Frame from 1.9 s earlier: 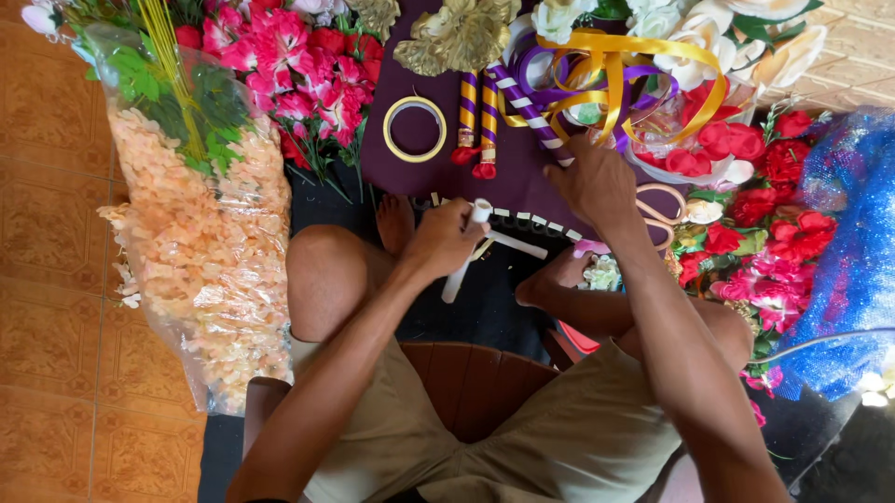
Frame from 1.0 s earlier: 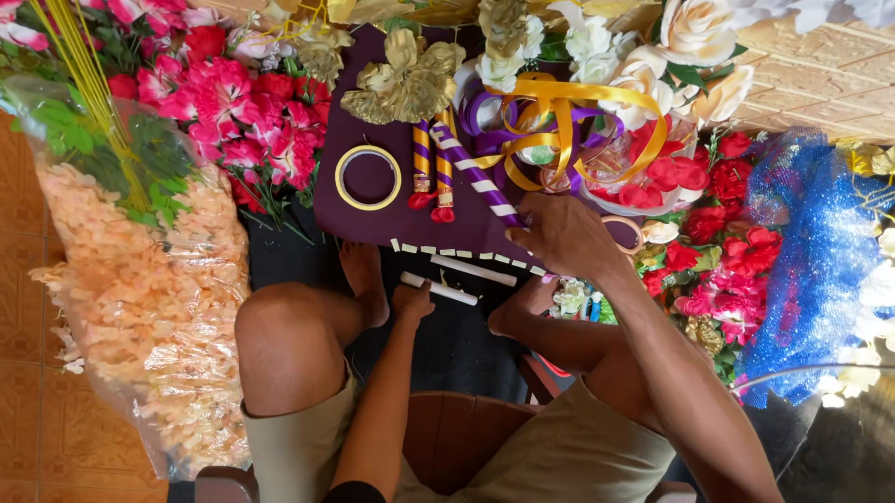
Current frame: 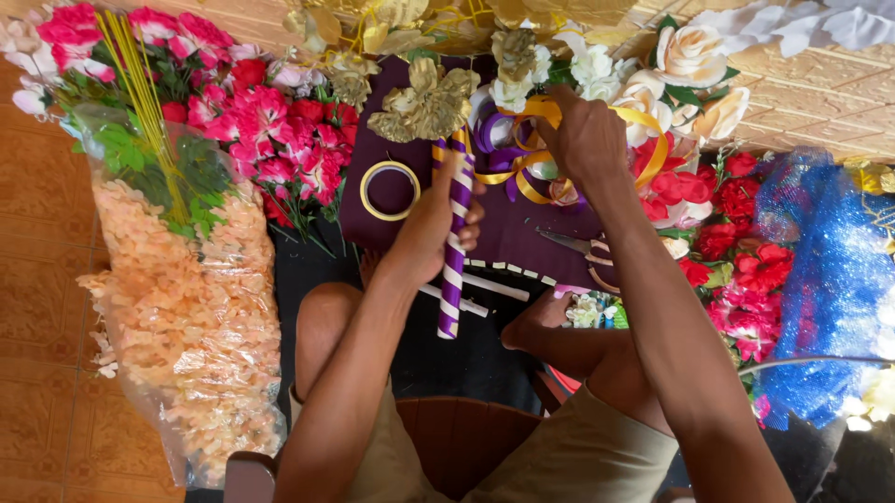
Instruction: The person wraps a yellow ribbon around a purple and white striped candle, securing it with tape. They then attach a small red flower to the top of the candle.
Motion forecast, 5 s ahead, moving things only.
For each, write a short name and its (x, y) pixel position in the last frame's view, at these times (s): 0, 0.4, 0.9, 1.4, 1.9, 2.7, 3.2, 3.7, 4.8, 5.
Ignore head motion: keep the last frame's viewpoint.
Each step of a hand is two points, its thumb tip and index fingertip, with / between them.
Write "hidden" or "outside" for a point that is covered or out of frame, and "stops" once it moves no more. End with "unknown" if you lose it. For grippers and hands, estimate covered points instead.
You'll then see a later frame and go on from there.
purple and white striped candle: (456, 235) (459, 247) (473, 250) (470, 240) (481, 240) (488, 233) (507, 203) (512, 206) (511, 207) (501, 205)
yellow satin ribbon: (545, 147) (546, 146) (557, 163) (538, 167) (542, 164) (547, 151) (548, 144) (549, 147) (549, 145) (543, 150)
left hand: (453, 155)/(482, 195) (475, 163)/(499, 200) (475, 161)/(504, 206) (499, 170)/(510, 195) (498, 178)/(514, 217) (523, 185)/(534, 189) (528, 184)/(529, 175) (539, 192)/(540, 176) (533, 194)/(531, 178) (526, 187)/(528, 181)
right hand: (538, 121)/(553, 92) (553, 110)/(557, 108) (583, 191)/(588, 181) (524, 219)/(526, 214) (531, 193)/(532, 193) (529, 183)/(527, 192) (534, 186)/(538, 177) (541, 184)/(541, 160) (539, 187)/(538, 164) (544, 182)/(545, 166)

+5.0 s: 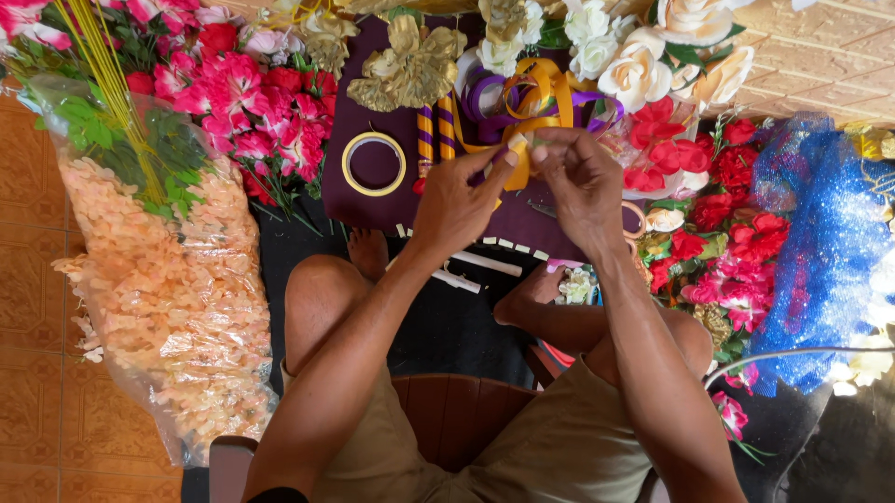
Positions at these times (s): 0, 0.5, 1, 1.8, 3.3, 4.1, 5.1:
purple and white striped candle: (489, 175) (441, 166) (425, 158) (386, 194) (386, 250) (437, 186) (434, 209)
yellow satin ribbon: (534, 115) (514, 140) (493, 139) (485, 148) (491, 146) (511, 127) (519, 119)
small piece of tape: hidden hidden hidden hidden (407, 236) (509, 163) (498, 154)
left hand: (516, 155)/(518, 148) (467, 153)/(470, 152) (443, 141)/(456, 140) (394, 155)/(399, 163) (384, 183)/(386, 193) (465, 167)/(472, 171) (494, 168)/(488, 156)
right hand: (535, 150)/(536, 132) (553, 241)/(556, 249) (445, 259)/(450, 252) (401, 235)/(405, 231) (397, 237)/(402, 231) (507, 162)/(521, 154) (502, 164)/(507, 156)

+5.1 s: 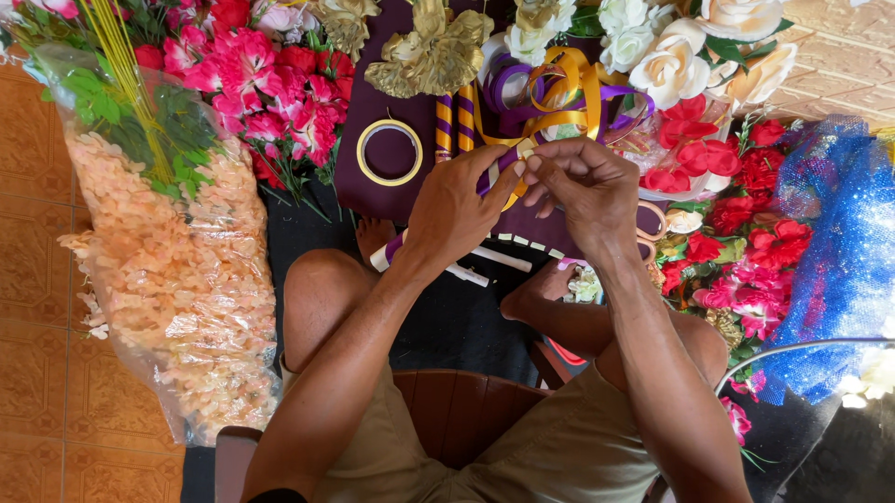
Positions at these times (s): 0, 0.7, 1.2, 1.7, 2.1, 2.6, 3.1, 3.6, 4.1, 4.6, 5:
purple and white striped candle: (456, 203) (457, 202) (463, 202) (475, 205) (488, 210) (488, 215) (489, 218) (492, 224) (483, 216) (491, 219) (497, 224)
left hand: (523, 163)/(516, 149) (523, 157)/(522, 150) (525, 162)/(525, 154) (536, 160)/(537, 167) (523, 160)/(526, 177) (530, 158)/(520, 185) (535, 152)/(521, 179) (540, 155)/(526, 179) (522, 129)/(522, 161) (524, 128)/(524, 148) (530, 134)/(533, 159)
right hand: (530, 159)/(535, 151) (526, 153)/(535, 147) (529, 157)/(537, 146) (532, 159)/(540, 144) (529, 167)/(538, 145) (533, 173)/(539, 152) (535, 169)/(536, 145) (537, 169)/(534, 143) (538, 169)/(541, 173) (536, 163)/(539, 177) (539, 169)/(546, 179)

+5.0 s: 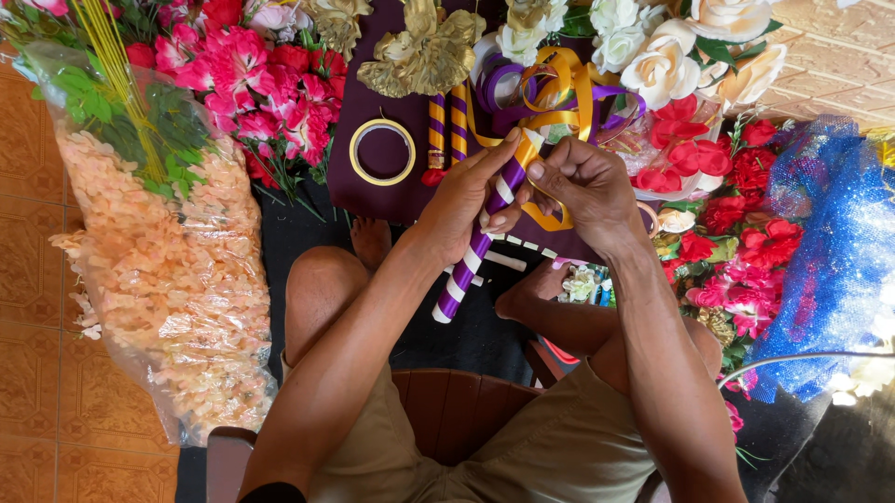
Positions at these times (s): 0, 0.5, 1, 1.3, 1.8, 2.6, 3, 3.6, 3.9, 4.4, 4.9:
purple and white striped candle: (487, 225) (494, 224) (485, 211) (493, 209) (498, 215) (495, 202) (496, 200) (499, 204) (503, 210) (503, 199) (499, 198)
left hand: (519, 135)/(523, 160) (525, 130)/(531, 175) (510, 132)/(517, 194) (511, 130)/(519, 186) (509, 130)/(523, 192) (515, 134)/(522, 194) (507, 141)/(523, 187) (492, 153)/(516, 182) (513, 130)/(513, 197) (528, 140)/(531, 199) (504, 151)/(520, 188)
right hand: (529, 170)/(536, 180) (530, 168)/(523, 173) (526, 163)/(528, 167) (529, 160)/(531, 174) (522, 163)/(517, 157) (526, 161)/(527, 166) (525, 158)/(526, 166) (529, 159)/(529, 168) (534, 165)/(525, 156) (533, 161)/(527, 168) (527, 158)/(527, 173)

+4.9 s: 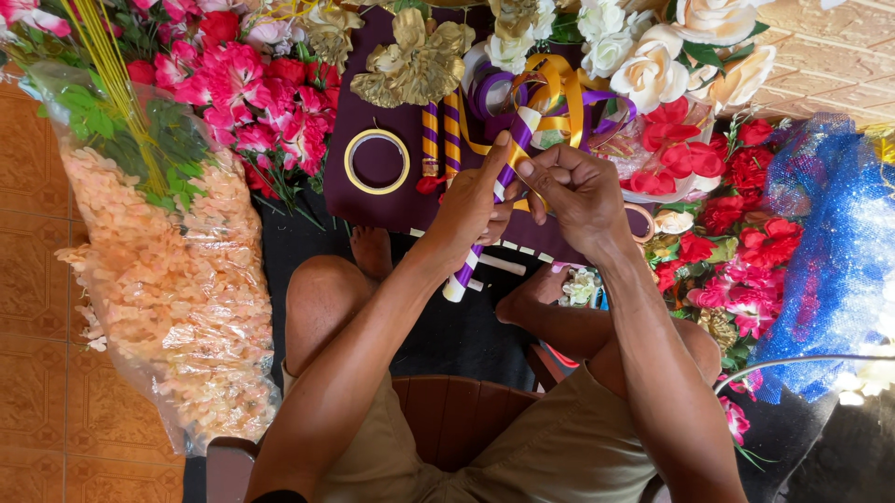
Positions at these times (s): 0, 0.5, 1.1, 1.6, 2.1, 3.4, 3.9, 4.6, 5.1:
purple and white striped candle: (491, 204) (495, 209) (494, 202) (496, 200) (499, 203) (497, 190) (502, 193) (500, 185) (501, 182)
left hand: (494, 158)/(511, 194) (497, 144)/(510, 202) (508, 153)/(511, 209) (493, 153)/(505, 200) (501, 139)/(507, 207) (493, 157)/(512, 190) (503, 136)/(510, 200) (510, 148)/(512, 207) (501, 132)/(501, 198)

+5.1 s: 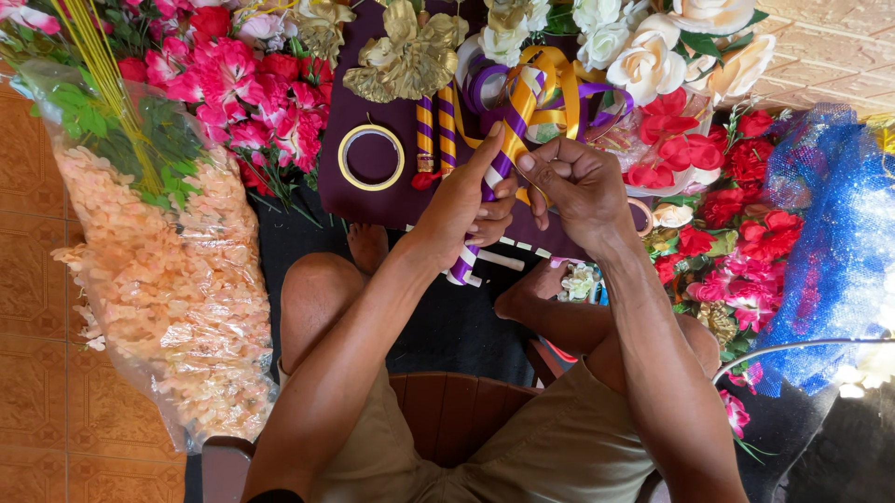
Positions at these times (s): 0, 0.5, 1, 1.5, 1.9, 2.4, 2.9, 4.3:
left hand: (494, 125)/(496, 193) (502, 128)/(498, 197) (509, 129)/(523, 199) (507, 142)/(518, 191) (495, 129)/(496, 194) (499, 132)/(498, 203) (505, 140)/(516, 195) (513, 140)/(521, 206)

